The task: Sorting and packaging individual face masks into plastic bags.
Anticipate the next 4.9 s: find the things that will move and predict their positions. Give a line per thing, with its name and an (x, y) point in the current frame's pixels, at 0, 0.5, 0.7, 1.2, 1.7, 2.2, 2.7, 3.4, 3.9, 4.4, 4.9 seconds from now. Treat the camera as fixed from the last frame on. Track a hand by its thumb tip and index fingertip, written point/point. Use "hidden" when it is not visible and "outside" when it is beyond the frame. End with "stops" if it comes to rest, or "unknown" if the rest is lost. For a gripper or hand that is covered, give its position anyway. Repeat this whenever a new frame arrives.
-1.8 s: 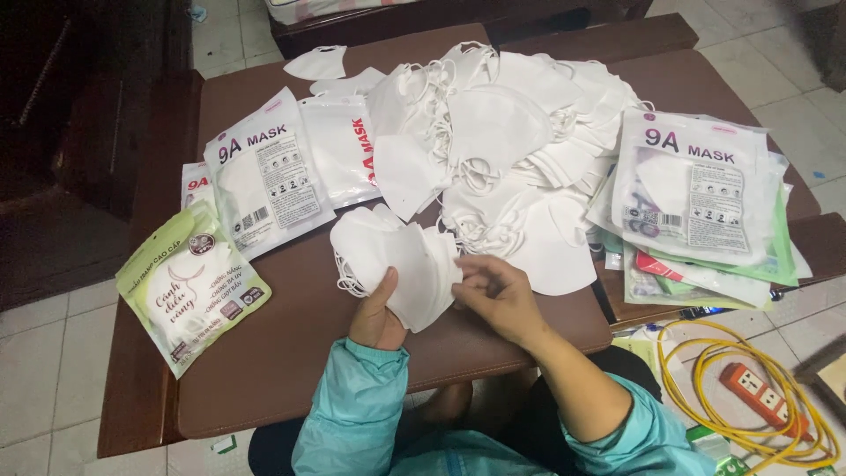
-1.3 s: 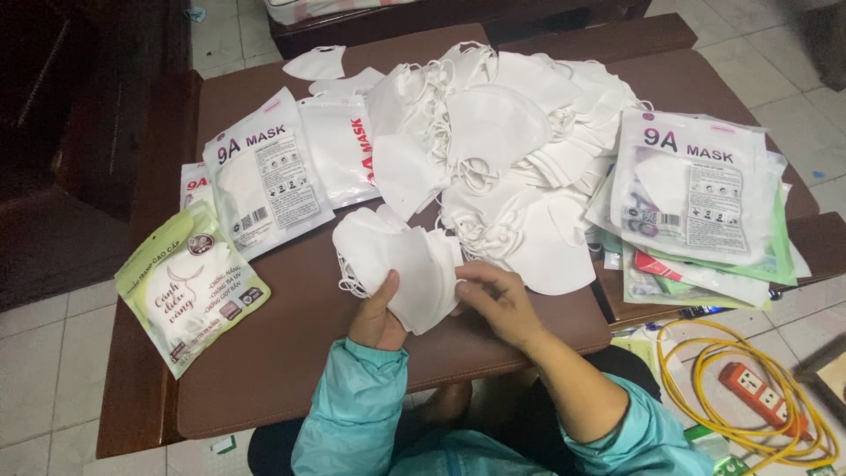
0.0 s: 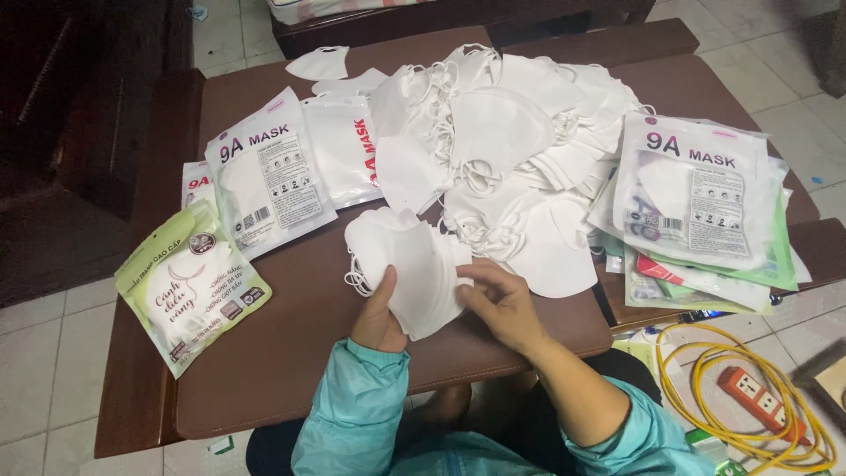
stack of white face masks: (407, 270) (406, 271) (406, 271) (409, 272) (408, 271) (410, 271) (410, 269) (415, 272) (384, 255) (362, 263) (380, 309)
purple-lettered 9A mask bag: (693, 189) (693, 189) (693, 189) (693, 189) (693, 189) (693, 189) (693, 189) (693, 189) (696, 183) (554, 219) (477, 271)
left hand: (393, 264)/(415, 249) (390, 264)/(414, 248) (391, 266)/(413, 251) (394, 263)/(416, 248) (394, 265)/(415, 252) (395, 266)/(415, 250) (400, 276)/(406, 253) (410, 277)/(379, 259) (409, 276)/(378, 254) (395, 283)/(358, 252) (396, 348)/(378, 311)
right hand: (461, 288)/(454, 272) (458, 296)/(459, 253) (462, 296)/(459, 260) (459, 291)/(456, 277) (461, 289)/(452, 260) (461, 289)/(452, 273) (467, 284)/(472, 241) (458, 291)/(462, 252) (629, 249)/(650, 220) (515, 281)/(512, 262) (410, 327)/(411, 311)

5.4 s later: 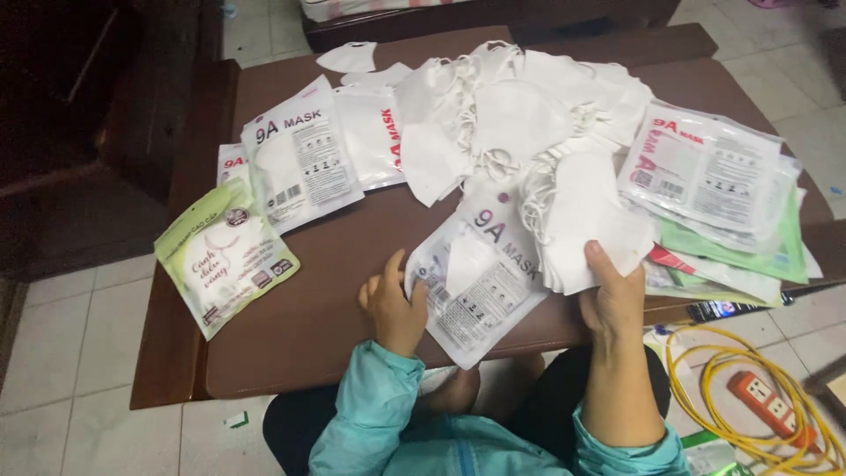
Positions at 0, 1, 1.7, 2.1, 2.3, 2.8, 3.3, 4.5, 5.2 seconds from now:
stack of white face masks: (586, 222) (534, 240) (518, 254) (457, 287) (465, 294) (470, 301) (451, 291) (403, 296) hidden
purple-lettered 9A mask bag: (478, 274) (404, 288) (373, 283) (366, 279) (369, 277) (383, 281) (393, 282) (414, 305) (417, 350)
left hand: (422, 284)/(400, 252) (447, 344)/(432, 295) (440, 299)/(421, 268) (436, 291)/(423, 283) (408, 285)/(413, 281) (435, 299)/(435, 287) (444, 302)/(445, 289) (462, 331)/(466, 317) (391, 330)/(381, 322)
right hand: (586, 236)/(604, 223) (527, 259)/(533, 235) (514, 266)/(518, 242) (470, 292)/(472, 283) (492, 303)/(481, 275) (481, 301)/(474, 277) (465, 311)/(467, 295) (424, 321)/(418, 305) (454, 287)/(454, 271)

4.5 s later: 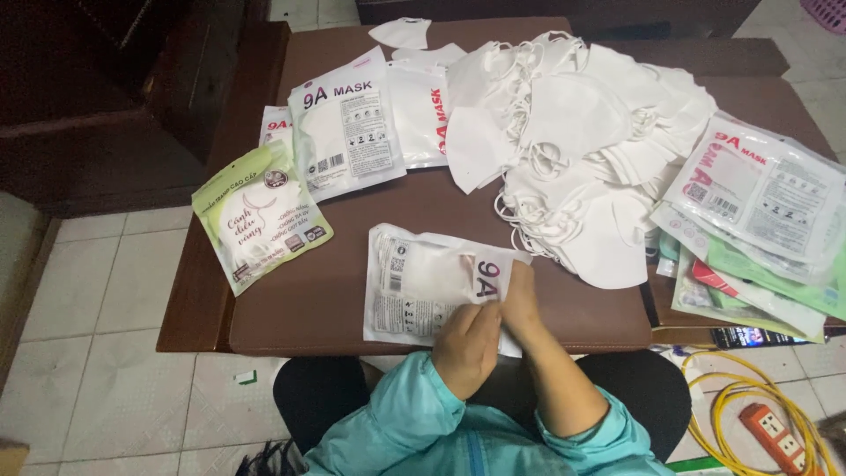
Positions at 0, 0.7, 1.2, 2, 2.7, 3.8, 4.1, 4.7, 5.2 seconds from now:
purple-lettered 9A mask bag: (446, 288) (448, 332) (442, 307) (281, 199) (269, 196) stops
stack of white face masks: hidden hidden hidden hidden (548, 200) (540, 214) (526, 216) (509, 208) (492, 207)
left hand: (496, 320)/(501, 306) (421, 310)/(411, 300) (375, 304)/(372, 284) (254, 221)/(183, 185) (490, 179)/(495, 169) (503, 204)/(496, 191) (494, 195)/(490, 186) (469, 184)/(469, 172) (462, 189)/(464, 173)
right hand: (453, 305)/(448, 289) (489, 276)/(491, 259) (479, 245)/(480, 247) (484, 273)/(482, 262) (571, 194)/(574, 183) (596, 217)/(607, 194) (559, 229)/(568, 201) (563, 218)/(585, 182) (565, 220)/(573, 207)

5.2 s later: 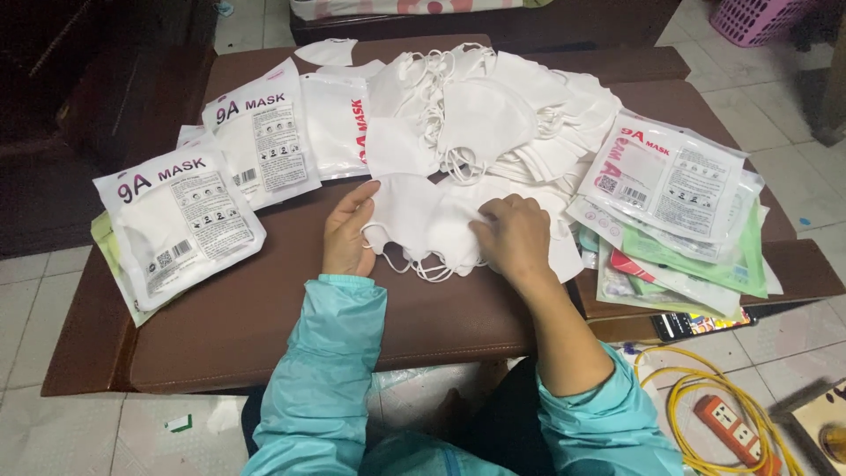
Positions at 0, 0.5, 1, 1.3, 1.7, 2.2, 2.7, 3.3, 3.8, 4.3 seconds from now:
stack of white face masks: (410, 218) (405, 223) (421, 231) (419, 232) (416, 232) (404, 241) (419, 234) (375, 213) (385, 217) (408, 238)
left hand: (373, 201)/(374, 185) (374, 193)/(382, 186) (389, 196)/(394, 200) (383, 190)/(401, 198) (379, 197)/(397, 200) (368, 199)/(374, 203) (376, 194)/(380, 176) (362, 198)/(361, 184) (364, 199)/(363, 186) (400, 214)/(399, 205)
right hand: (478, 226)/(485, 212) (500, 195)/(508, 185) (459, 217)/(458, 200) (451, 228)/(458, 212) (450, 222)/(457, 207) (437, 230)/(439, 214) (459, 206)/(464, 197) (458, 222)/(472, 190) (490, 195)/(494, 183) (433, 217)/(440, 203)

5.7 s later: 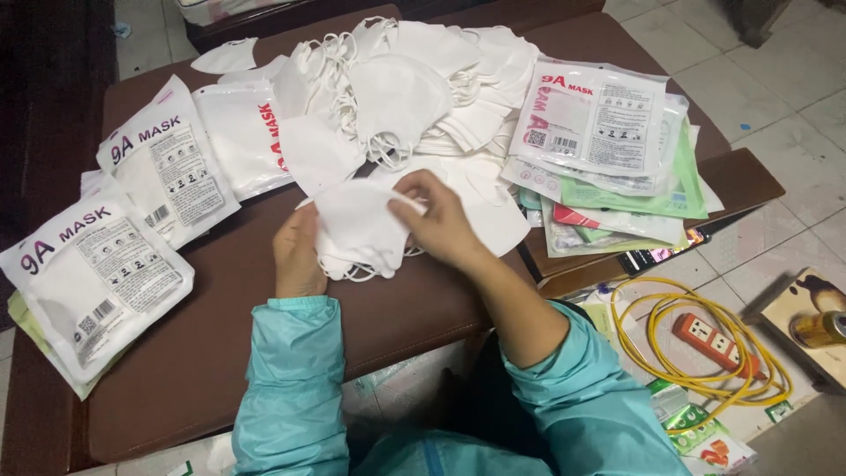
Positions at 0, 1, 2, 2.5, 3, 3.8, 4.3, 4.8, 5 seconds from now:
stack of white face masks: (357, 230) (341, 225) (346, 226) (344, 236) (350, 236) (316, 221) (343, 221) stops
white face mask: (399, 98) (399, 98) (399, 98) (399, 98) (399, 98) (399, 98) (416, 123) (425, 166) hidden
left hand: (315, 205)/(324, 196) (307, 200)/(310, 195) (309, 212)/(306, 200) (309, 206)/(319, 197) (311, 205)/(321, 203) (285, 210)/(263, 181) (306, 209)/(305, 193) (312, 210)/(308, 196) (312, 212)/(308, 199)
right hand: (391, 201)/(397, 188) (442, 165)/(444, 156) (424, 167)/(431, 159) (427, 175)/(430, 163) (441, 165)/(442, 153) (444, 163)/(443, 148) (431, 152)/(447, 130) (433, 168)/(452, 128) (441, 166)/(451, 144)

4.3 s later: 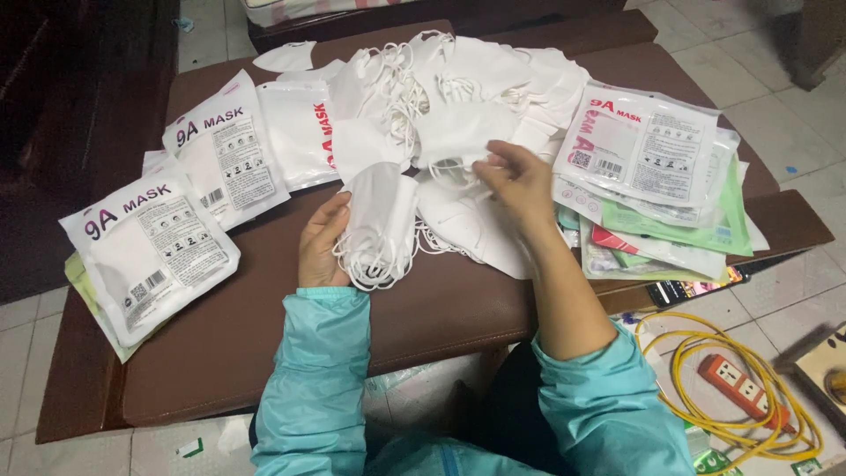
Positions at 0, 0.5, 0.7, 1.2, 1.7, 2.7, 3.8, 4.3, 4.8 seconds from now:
stack of white face masks: (379, 225) (384, 224) (383, 227) (381, 221) (409, 236) (390, 240) (377, 245) (381, 245) (389, 243)
white face mask: (463, 138) (472, 180) hidden hidden hidden hidden hidden hidden hidden
left hand: (346, 209)/(347, 194) (352, 210)/(350, 197) (351, 213)/(349, 200) (348, 210)/(343, 200) (369, 212)/(368, 203) (351, 213)/(345, 202) (307, 220)/(350, 208) (310, 232)/(361, 192) (325, 240)/(374, 198)
right hand: (472, 166)/(489, 147) (471, 183)/(494, 145) (478, 181)/(490, 160) (555, 150)/(549, 135) (450, 202)/(442, 193) (469, 181)/(473, 175) (402, 264)/(406, 237) (393, 270)/(399, 227) (400, 266)/(406, 247)

